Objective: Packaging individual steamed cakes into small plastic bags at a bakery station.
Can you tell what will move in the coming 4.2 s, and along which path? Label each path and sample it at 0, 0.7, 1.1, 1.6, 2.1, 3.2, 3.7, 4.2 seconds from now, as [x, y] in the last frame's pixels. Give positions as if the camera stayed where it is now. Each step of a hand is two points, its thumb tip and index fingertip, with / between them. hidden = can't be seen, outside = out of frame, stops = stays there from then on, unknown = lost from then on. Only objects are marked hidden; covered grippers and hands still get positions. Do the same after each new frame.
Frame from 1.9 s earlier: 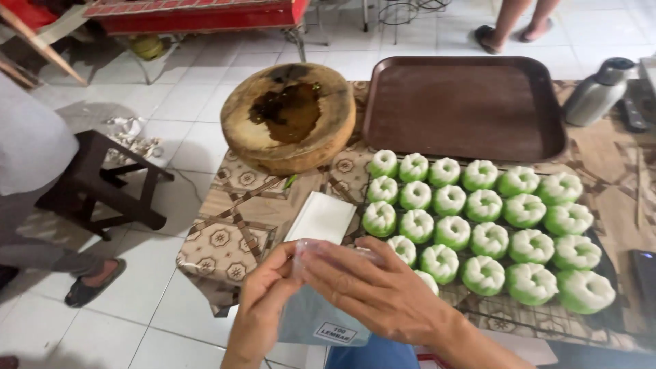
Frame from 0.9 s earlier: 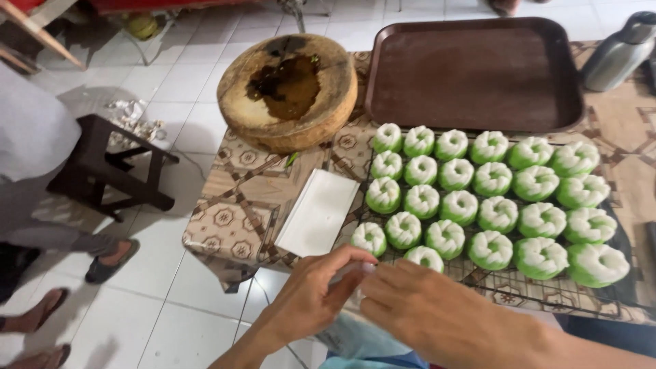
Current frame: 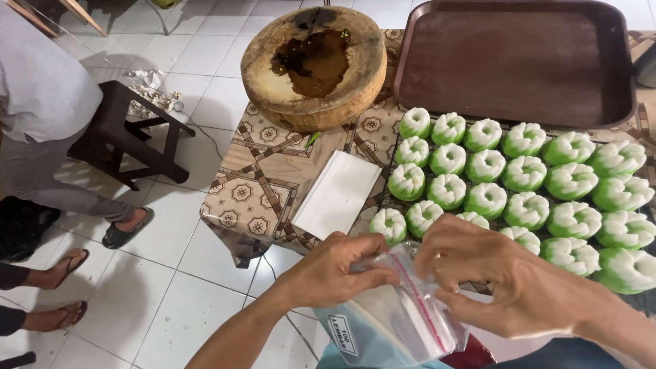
pack of clear plastic bags with label: [387, 313] [404, 315] [408, 311] [462, 320] [516, 326] [560, 360] stops
left hand: [395, 279]/[384, 273] [401, 272]/[411, 268] [400, 274]/[433, 246] [428, 294]/[453, 275] [476, 318]/[490, 330] [496, 340]/[495, 340] [496, 342]/[503, 344] [494, 351]/[500, 354]
right hand: [431, 298]/[456, 311] [466, 282]/[472, 279] [492, 256]/[479, 240] [522, 283]/[495, 285] [549, 286]/[553, 284] [631, 282]/[632, 253] [539, 299]/[545, 290] [566, 306]/[533, 304]

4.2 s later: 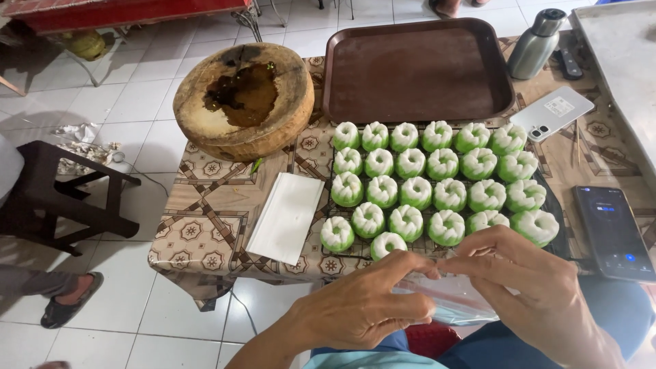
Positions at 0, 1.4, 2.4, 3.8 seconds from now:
pack of clear plastic bags with label: [451, 303] [357, 268] [309, 245] [264, 225]
single clear plastic bag: hidden [381, 236] [342, 218] [420, 235]
left hand: [420, 318]/[421, 317] [326, 269]/[328, 247] [268, 240]/[270, 227] [388, 215]/[395, 235]
right hand: [467, 264]/[441, 269] [425, 235]/[383, 235] [368, 205]/[358, 191] [584, 236]/[631, 213]

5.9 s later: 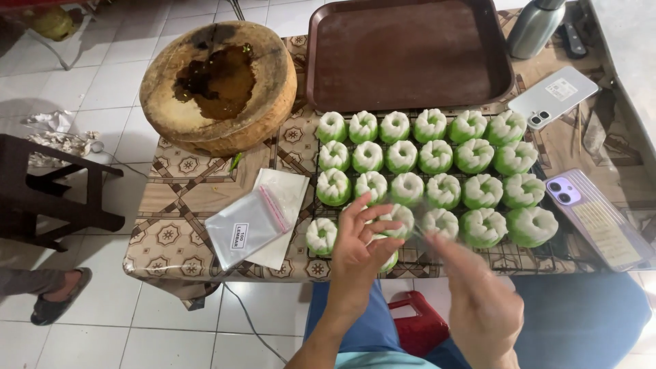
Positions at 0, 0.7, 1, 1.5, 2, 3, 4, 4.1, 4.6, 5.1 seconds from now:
single clear plastic bag: [395, 228] [384, 254] [382, 258] [378, 256] [372, 248] [387, 265] [385, 260] [385, 261] [379, 260] [382, 251]
left hand: [398, 244]/[374, 199] [338, 260]/[371, 196] [359, 253]/[373, 212] [370, 234]/[367, 207] [366, 223]/[365, 207] [373, 222]/[391, 224] [362, 206]/[376, 216] [360, 206]/[374, 215] [345, 198]/[367, 213] [348, 197]/[367, 207]
right hand: [441, 267]/[432, 245] [381, 300]/[367, 258] [353, 328]/[358, 254] [338, 329]/[354, 244] [346, 322]/[350, 251] [354, 316]/[352, 257] [437, 285]/[452, 247] [449, 263]/[476, 222] [430, 245]/[456, 211] [433, 243]/[455, 216]

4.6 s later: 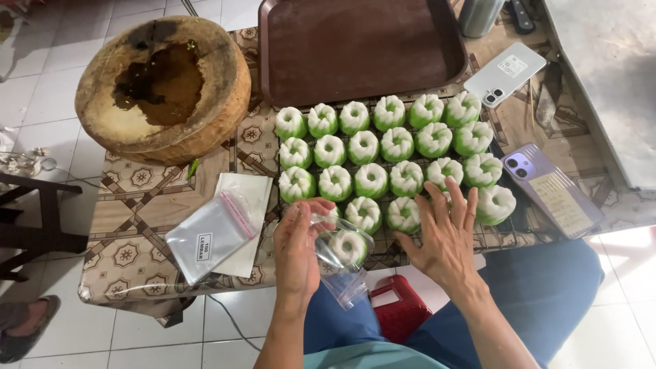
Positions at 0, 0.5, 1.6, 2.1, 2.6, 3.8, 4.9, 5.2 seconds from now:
single clear plastic bag: [341, 261] [343, 252] [354, 250] [354, 250] [359, 245] [360, 248] [449, 219] [444, 217]
green and white steamed cake: [405, 214] [405, 217] [389, 261] [383, 262] [380, 252] [364, 257] [443, 223] [439, 223]
left hand: [301, 202]/[326, 214] [303, 200]/[324, 208] [320, 209]/[341, 211] [310, 222]/[332, 211] [301, 213]/[325, 214] [312, 214]/[332, 190] [451, 267]/[443, 265] [459, 276]/[462, 268]
right hand: [398, 235]/[418, 200] [399, 234]/[417, 206] [388, 287]/[398, 240] [382, 287]/[394, 244] [382, 274]/[388, 239] [370, 290]/[386, 240] [439, 254]/[475, 219] [431, 252]/[460, 212]

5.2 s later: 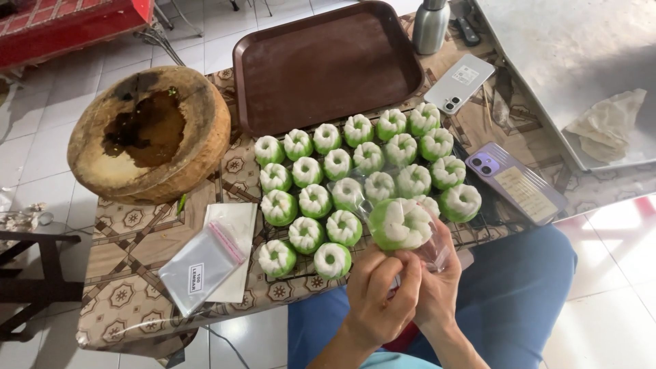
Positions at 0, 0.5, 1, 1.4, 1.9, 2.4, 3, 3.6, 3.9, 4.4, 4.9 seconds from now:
single clear plastic bag: [402, 217] [385, 216] [388, 236] [357, 248] [356, 244] [357, 239] [403, 253] [413, 320] [413, 307] [417, 302] [419, 307]
green and white steamed cake: [401, 223] [386, 220] [382, 233] [357, 247] [350, 240] [351, 238] [389, 245] [401, 327] [403, 312] [404, 307] [408, 316]
left hand: [414, 267]/[416, 260] [417, 269]/[417, 269] [329, 243]/[318, 200] [299, 219]/[337, 196] [297, 236]/[347, 196] [308, 251]/[361, 205] [321, 242]/[376, 211] [391, 287]/[432, 306] [396, 274]/[424, 294] [399, 269]/[422, 282] [408, 278]/[420, 288]
right hand: [399, 252]/[423, 212] [392, 248]/[405, 204] [392, 264]/[400, 212] [359, 281]/[379, 224] [361, 268]/[383, 226] [365, 260]/[376, 229] [415, 266]/[408, 223] [429, 315]/[399, 299] [448, 263]/[414, 281] [454, 284]/[449, 298] [450, 278]/[451, 302]

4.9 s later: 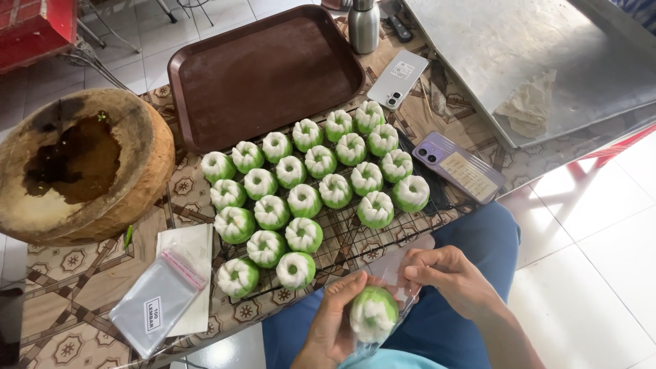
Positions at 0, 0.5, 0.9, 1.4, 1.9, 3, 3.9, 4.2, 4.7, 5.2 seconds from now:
single clear plastic bag: [381, 302] [379, 304] [371, 307] [365, 314] [357, 306] [349, 302] [360, 296] [381, 273] [379, 283] [384, 297]
green and white steamed cake: [373, 313] [370, 314] [364, 316] [357, 325] [349, 319] [342, 317] [354, 304] [376, 281] [371, 289] [380, 303]
left hand: [369, 275]/[382, 283] [369, 277]/[378, 280] [360, 278]/[371, 281] [351, 283]/[365, 285] [341, 283]/[358, 283] [332, 287]/[348, 285] [348, 272]/[358, 269] [367, 249]/[375, 245] [365, 251]/[373, 260] [375, 270]/[377, 277]
right hand: [405, 270]/[410, 293] [405, 271]/[405, 291] [621, 296]/[616, 254] [494, 243]/[449, 253] [588, 274]/[553, 249] [601, 244]/[581, 245] [456, 258]/[428, 246] [420, 256]/[398, 250] [403, 256]/[392, 270] [396, 279]/[400, 284]

